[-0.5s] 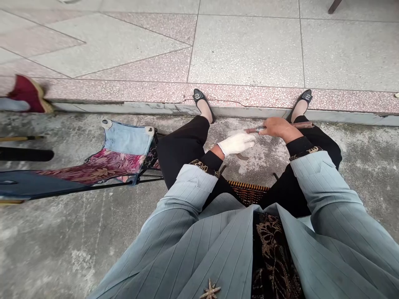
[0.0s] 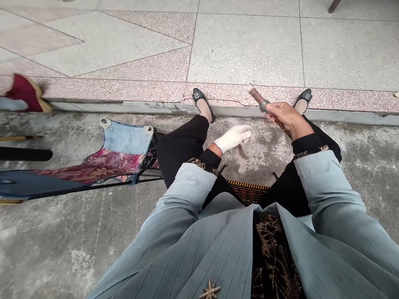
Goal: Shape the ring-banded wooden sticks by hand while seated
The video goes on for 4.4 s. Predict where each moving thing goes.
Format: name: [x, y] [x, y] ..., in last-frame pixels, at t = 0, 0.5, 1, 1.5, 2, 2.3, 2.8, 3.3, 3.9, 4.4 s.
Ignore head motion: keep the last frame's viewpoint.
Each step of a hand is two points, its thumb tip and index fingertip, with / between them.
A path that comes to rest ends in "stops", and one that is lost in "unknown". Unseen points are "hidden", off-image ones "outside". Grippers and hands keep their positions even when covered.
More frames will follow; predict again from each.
wooden stick with metal ring band: [264, 105] [263, 135] [262, 112] [262, 122] [261, 125] [258, 144] [263, 113] [267, 104] [260, 135] [263, 111]
small curved brown blade: [242, 152] [246, 145] [248, 147] [246, 146] [249, 147] [248, 147] [247, 147] [245, 145] [246, 145] [249, 147]
right hand: [263, 104]/[266, 116] [259, 141]/[270, 140] [258, 113]/[264, 121] [260, 126]/[262, 130] [260, 129]/[268, 131] [262, 147]/[267, 148] [259, 117]/[267, 122] [266, 106]/[268, 114] [258, 139]/[266, 139] [259, 114]/[267, 121]

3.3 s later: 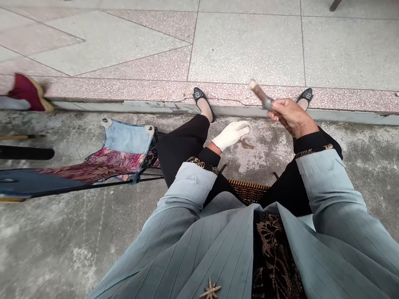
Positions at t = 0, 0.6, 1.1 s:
wooden stick with metal ring band: [268, 104] [261, 134] [263, 111]
left hand: [251, 129]/[250, 135] [248, 131]/[248, 135] [256, 138]/[255, 144]
right hand: [267, 106]/[269, 114] [259, 139]/[267, 139] [259, 114]/[267, 121]

